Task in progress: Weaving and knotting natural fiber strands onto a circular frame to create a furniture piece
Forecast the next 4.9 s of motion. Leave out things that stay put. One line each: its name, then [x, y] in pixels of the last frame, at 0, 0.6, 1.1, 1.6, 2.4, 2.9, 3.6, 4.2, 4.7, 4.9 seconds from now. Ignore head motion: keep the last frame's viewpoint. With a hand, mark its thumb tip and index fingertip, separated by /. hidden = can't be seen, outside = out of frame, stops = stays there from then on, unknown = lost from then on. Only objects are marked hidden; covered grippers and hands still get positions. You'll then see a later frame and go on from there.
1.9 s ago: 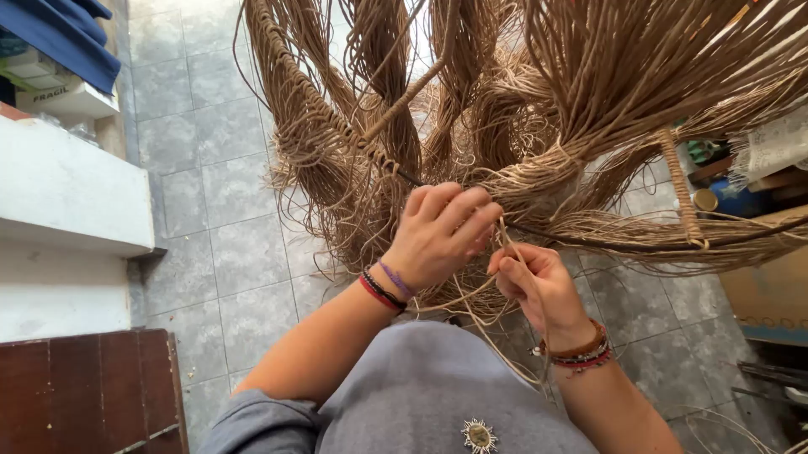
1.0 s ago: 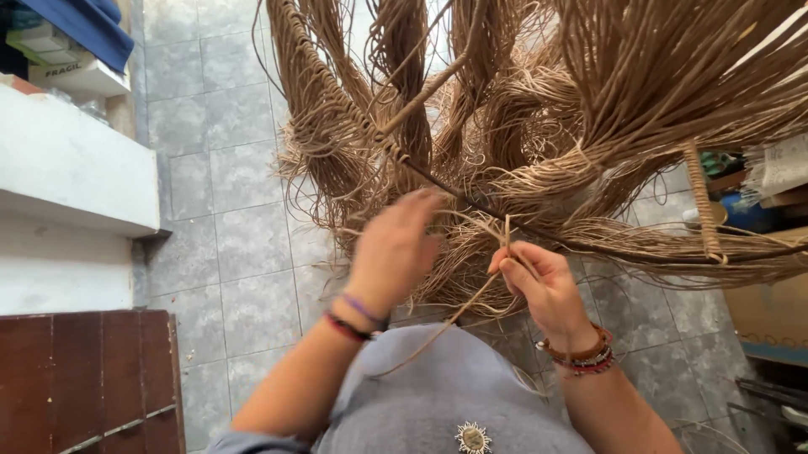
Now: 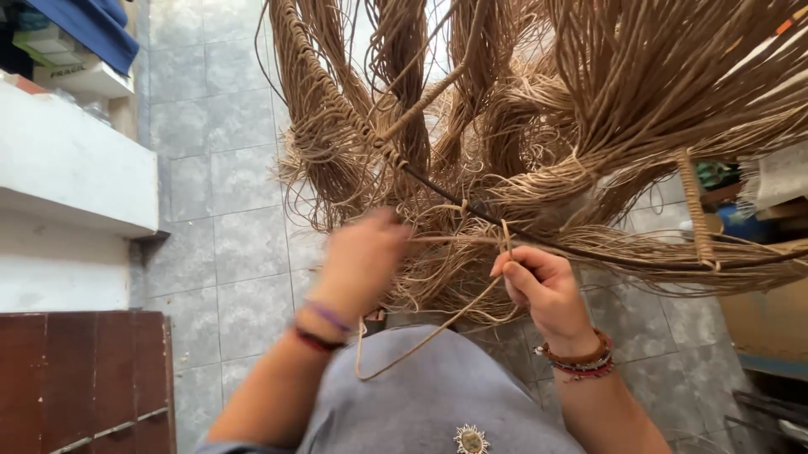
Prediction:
tan fiber strand: [499, 250] [492, 236] [484, 230] [483, 230] [477, 225] [464, 233] [430, 236] [400, 183] hidden hidden
circular metal frame with knotted fibers: [508, 124] [508, 124] [508, 124] [508, 124] [508, 124] [498, 119] [499, 116] [487, 105] [472, 95] [477, 95]
left hand: [402, 241]/[403, 239] [466, 266]/[476, 218] [470, 183]/[478, 224] [466, 142]/[458, 190] [450, 148]/[447, 189] [418, 237]/[409, 276] [422, 227]/[403, 237] [394, 213]/[416, 211] [415, 180]/[408, 164] [418, 192]/[425, 129]
right hand: [507, 263]/[496, 271] [487, 252]/[474, 251] [501, 255]/[491, 254] [496, 274]/[494, 279] [477, 276]/[464, 280] [493, 253]/[499, 242] [465, 215]/[503, 242] [460, 217]/[483, 229] [455, 215]/[478, 227] [456, 216]/[471, 212]

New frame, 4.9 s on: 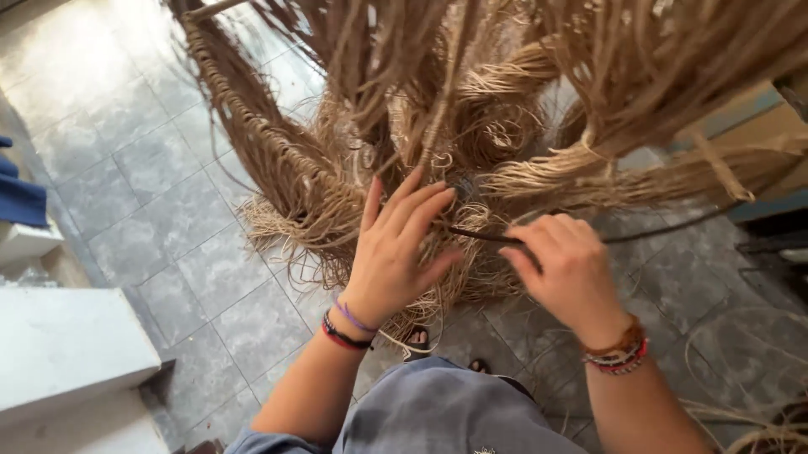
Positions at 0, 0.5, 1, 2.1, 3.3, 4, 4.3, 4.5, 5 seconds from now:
circular metal frame with knotted fibers: [473, 132] [651, 228] stops
left hand: [466, 251]/[452, 193] [730, 447]/[739, 448] outside outside outside outside outside outside outside
right hand: [502, 251]/[511, 239] outside/[703, 424] outside outside outside outside outside outside outside

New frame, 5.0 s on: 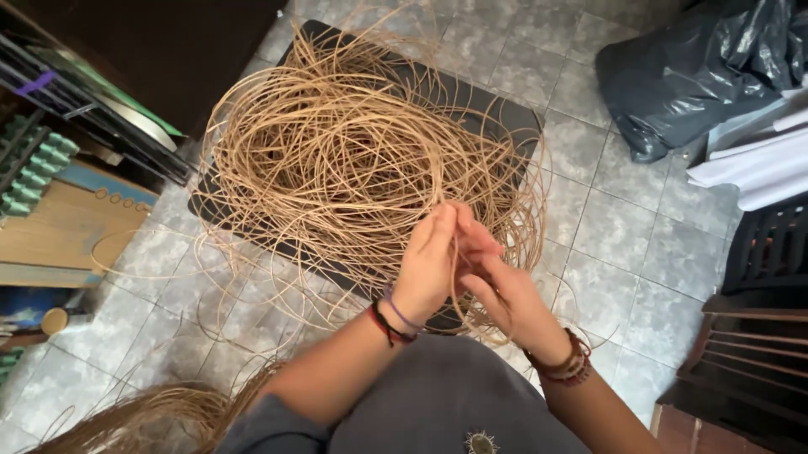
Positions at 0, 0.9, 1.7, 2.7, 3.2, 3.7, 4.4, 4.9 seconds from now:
tan fiber strand: [454, 259] [502, 272] [510, 275] [489, 284] [510, 322] [398, 364] outside outside
left hand: [446, 205]/[473, 227] [463, 219]/[488, 237] [479, 226]/[499, 245] [424, 236]/[448, 249] [392, 321]/[328, 309] outside/[334, 435] outside outside
right hand: [460, 280]/[460, 273] [510, 296]/[515, 307] [520, 307]/[512, 300] [526, 305]/[510, 297] [522, 319]/[520, 323] [488, 303]/[495, 298] outside outside

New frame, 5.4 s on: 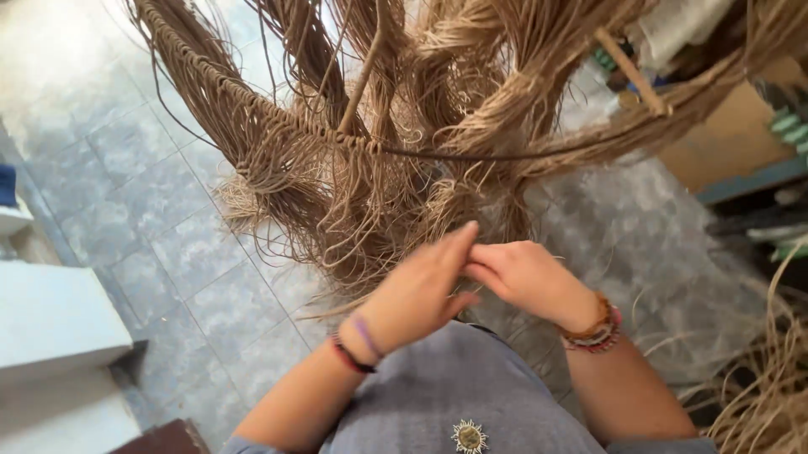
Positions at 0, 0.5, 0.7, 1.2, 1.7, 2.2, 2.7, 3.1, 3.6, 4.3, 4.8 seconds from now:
tan fiber strand: [465, 262] [479, 240] [465, 235] [473, 217] [474, 165] [494, 190] [500, 179] [489, 202] [489, 206] [488, 204] [498, 207]
left hand: [473, 302]/[473, 224] [432, 251]/[427, 252] [420, 248]/[409, 255] [443, 245]/[431, 218] [457, 204]/[450, 162] [489, 248]/[471, 263] [504, 167]/[494, 138] [480, 231]/[485, 212] [440, 231]/[429, 208] [396, 248]/[380, 204] [483, 160]/[481, 156]
right hand: [469, 267]/[470, 269] [528, 233]/[540, 244] [519, 230]/[515, 231] [509, 205]/[500, 198] [491, 145]/[485, 138] [517, 213]/[500, 203] [516, 200]/[513, 186] [495, 217]/[492, 226] [493, 214]/[491, 218] stops

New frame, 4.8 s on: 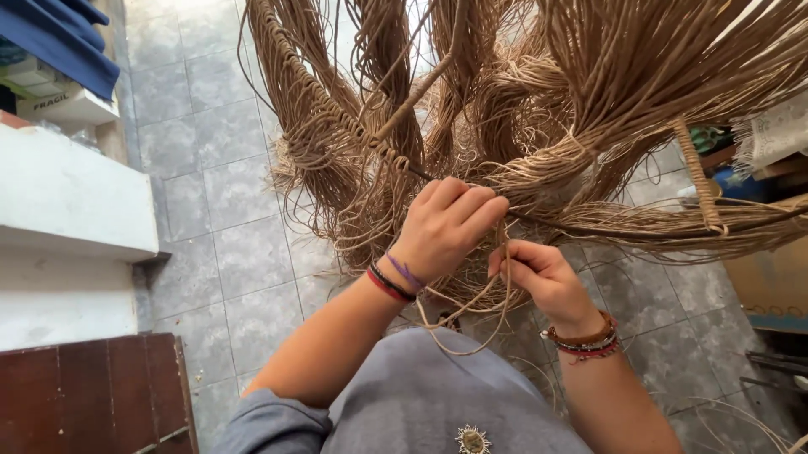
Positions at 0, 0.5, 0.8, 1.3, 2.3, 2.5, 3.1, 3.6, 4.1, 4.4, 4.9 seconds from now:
tan fiber strand: [500, 259] [491, 236] [490, 230] [479, 225] [426, 187] [416, 190] [424, 194] [413, 206] [412, 205] [403, 201] [385, 197]
circular metal frame with knotted fibers: [499, 113] [499, 113] [499, 113] [499, 113] [499, 113] [499, 113] [499, 113] [499, 113] [479, 108] [475, 103] [473, 94]
left hand: [497, 208]/[499, 203] [359, 253]/[362, 255] [476, 242]/[477, 201] [465, 246]/[465, 208] [377, 181]/[409, 217] [368, 123]/[379, 177] [352, 58]/[371, 112] [367, 215]/[381, 262] [394, 233]/[385, 272] [404, 246]/[407, 258] [396, 245]/[437, 239]
right hand: [500, 259]/[491, 271] [497, 257]/[486, 270] [488, 252]/[490, 268] [475, 253]/[466, 257] [447, 223]/[446, 212] [439, 221]/[438, 220] [439, 246]/[436, 247] [420, 257]/[406, 233] [436, 192]/[450, 201] [421, 178]/[465, 209] [402, 167]/[415, 161]

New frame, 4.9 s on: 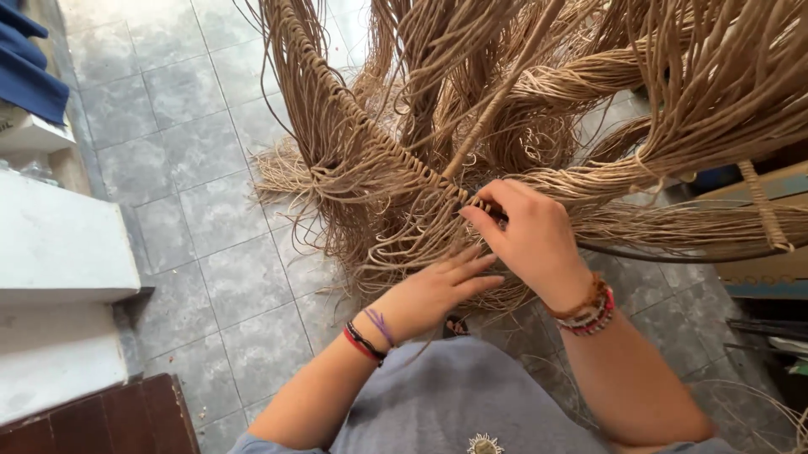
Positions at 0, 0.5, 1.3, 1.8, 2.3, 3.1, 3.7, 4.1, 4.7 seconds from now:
circular metal frame with knotted fibers: [530, 126] [529, 129] [528, 116] [525, 92] [525, 92] hidden hidden hidden hidden
left hand: [454, 286]/[500, 278] [467, 225]/[464, 216] [494, 246]/[472, 206] [512, 323]/[505, 315] outside outside outside outside outside
right hand: [468, 210]/[477, 201] [473, 221]/[490, 210] [484, 223]/[502, 240] [516, 301]/[529, 259] outside outside outside outside outside

